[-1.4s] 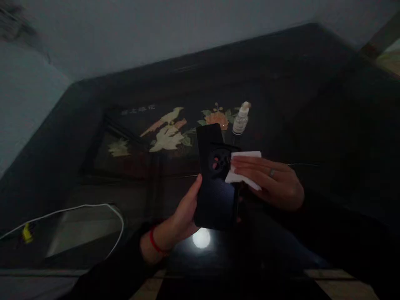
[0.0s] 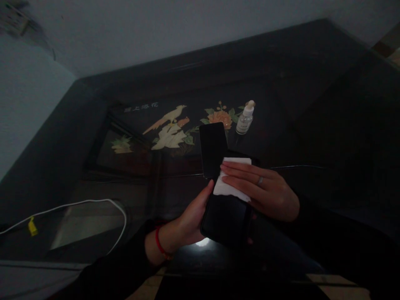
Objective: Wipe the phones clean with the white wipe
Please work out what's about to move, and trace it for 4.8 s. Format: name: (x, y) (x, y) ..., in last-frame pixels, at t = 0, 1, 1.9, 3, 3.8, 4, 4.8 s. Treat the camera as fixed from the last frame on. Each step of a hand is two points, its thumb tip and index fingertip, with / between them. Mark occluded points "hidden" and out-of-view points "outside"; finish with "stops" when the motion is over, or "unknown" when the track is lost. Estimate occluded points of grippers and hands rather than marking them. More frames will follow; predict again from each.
black phone case: (230, 202) (225, 192) (225, 193) (222, 188) (225, 190) stops
white wipe: (233, 178) (242, 193) (244, 171) (248, 176) (249, 164) (236, 178) (237, 181)
left hand: (214, 182)/(248, 201) (208, 176)/(235, 177) (210, 178)/(242, 185) (205, 174)/(236, 183) (209, 176)/(238, 184) (211, 178)/(241, 186) (210, 175)/(237, 185)
right hand: (238, 191)/(223, 181) (252, 213)/(234, 197) (246, 189)/(231, 174) (244, 191)/(235, 178) (247, 176)/(237, 167) (240, 190)/(225, 180) (240, 197)/(228, 182)

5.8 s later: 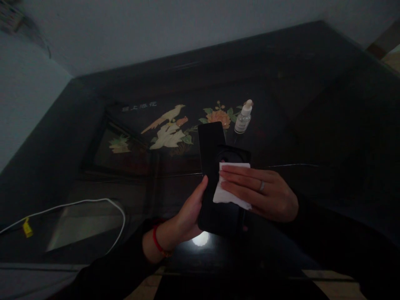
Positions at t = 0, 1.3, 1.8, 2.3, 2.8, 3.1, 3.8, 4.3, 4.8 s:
white wipe: (233, 184) (236, 174) (239, 176) (225, 219) (228, 213) (223, 234) (243, 171) (240, 178) (245, 185)
left hand: (210, 176)/(236, 181) (215, 183)/(246, 201) (213, 184)/(238, 198) (213, 178)/(235, 188) unknown
right hand: (239, 203)/(222, 188) (236, 188)/(223, 166) (238, 195)/(222, 176) (234, 220)/(213, 208) (234, 221)/(215, 210) (230, 232)/(212, 224) (244, 184)/(228, 171) (241, 199)/(226, 185) (244, 214)/(232, 196)

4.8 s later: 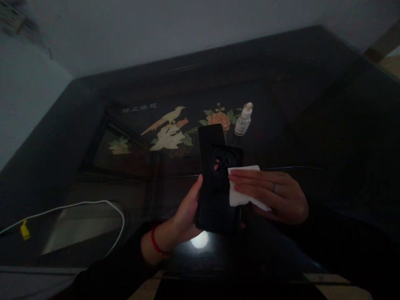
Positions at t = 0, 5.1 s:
white wipe: (246, 187) (233, 244)
right hand: (245, 216)/(232, 198) (242, 255)/(216, 229)

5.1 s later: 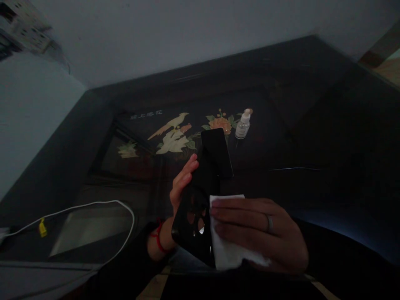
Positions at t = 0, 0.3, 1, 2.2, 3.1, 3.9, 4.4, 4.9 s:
black phone case: hidden hidden (192, 189) (202, 181) (211, 190) (226, 218) (211, 196) (210, 195)
white wipe: (233, 232) (235, 227) (256, 154) (230, 198) (249, 166) (248, 167) (259, 163) (252, 173)
right hand: (240, 240)/(218, 221) (238, 234)/(221, 222) (260, 147)/(252, 150) (233, 195)/(214, 181) (245, 163)/(234, 158) (240, 182)/(224, 169) (254, 175)/(237, 161) (248, 186)/(231, 170)

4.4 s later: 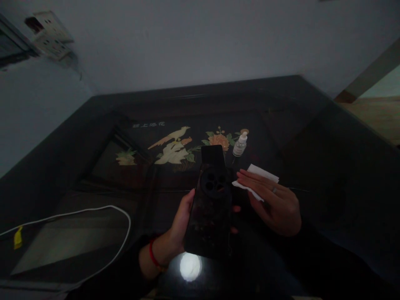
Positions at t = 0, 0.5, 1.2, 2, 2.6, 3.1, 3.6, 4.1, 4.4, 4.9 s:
black phone case: (211, 210) (210, 209) (222, 236) (217, 210) (208, 201) (203, 202) (212, 213) (204, 202) stops
white wipe: (256, 182) (250, 191) (239, 186) (222, 219) (221, 236) (227, 238) (256, 181) (242, 209) (236, 240) (230, 244)
left hand: (199, 188)/(229, 192) (197, 186)/(227, 193) (205, 192)/(230, 195) (203, 190)/(231, 200) (195, 184)/(224, 187) (190, 180)/(221, 182) (200, 188)/(232, 198) (191, 180)/(222, 182) (191, 181)/(218, 178) (191, 182)/(222, 181)
right hand: (251, 192)/(237, 178) (246, 202)/(231, 186) (234, 204)/(219, 190) (217, 238)/(202, 223) (220, 244)/(204, 232) (229, 243)/(211, 231) (246, 195)/(235, 178) (238, 244)/(218, 221) (230, 253)/(213, 245) (228, 260)/(210, 246)

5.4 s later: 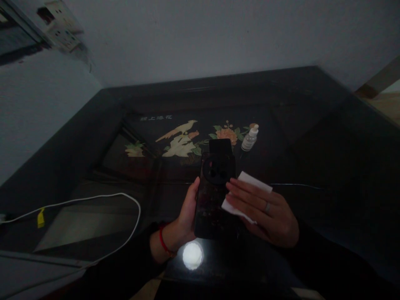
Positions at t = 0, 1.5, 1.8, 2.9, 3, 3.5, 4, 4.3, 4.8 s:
black phone case: (217, 198) (228, 213) (229, 215) (225, 214) (220, 208) (225, 221) (227, 216) stops
white wipe: (247, 197) (236, 205) (261, 178) (246, 197) (258, 196) (244, 186) (259, 173) (268, 169) (258, 179)
left hand: (202, 178)/(229, 177) (215, 188)/(231, 196) (216, 187)/(242, 194) (214, 183)/(232, 183) (209, 179)/(234, 183) (217, 189)/(242, 197) (215, 188)/(235, 189) (219, 188)/(235, 182) (219, 195)/(231, 179)
right hand: (241, 220)/(225, 202) (232, 228)/(214, 207) (251, 198)/(236, 180) (242, 222)/(227, 196) (252, 219)/(236, 197) (239, 206)/(225, 187) (248, 190)/(236, 173) (256, 187)/(243, 169) (250, 196)/(237, 177)

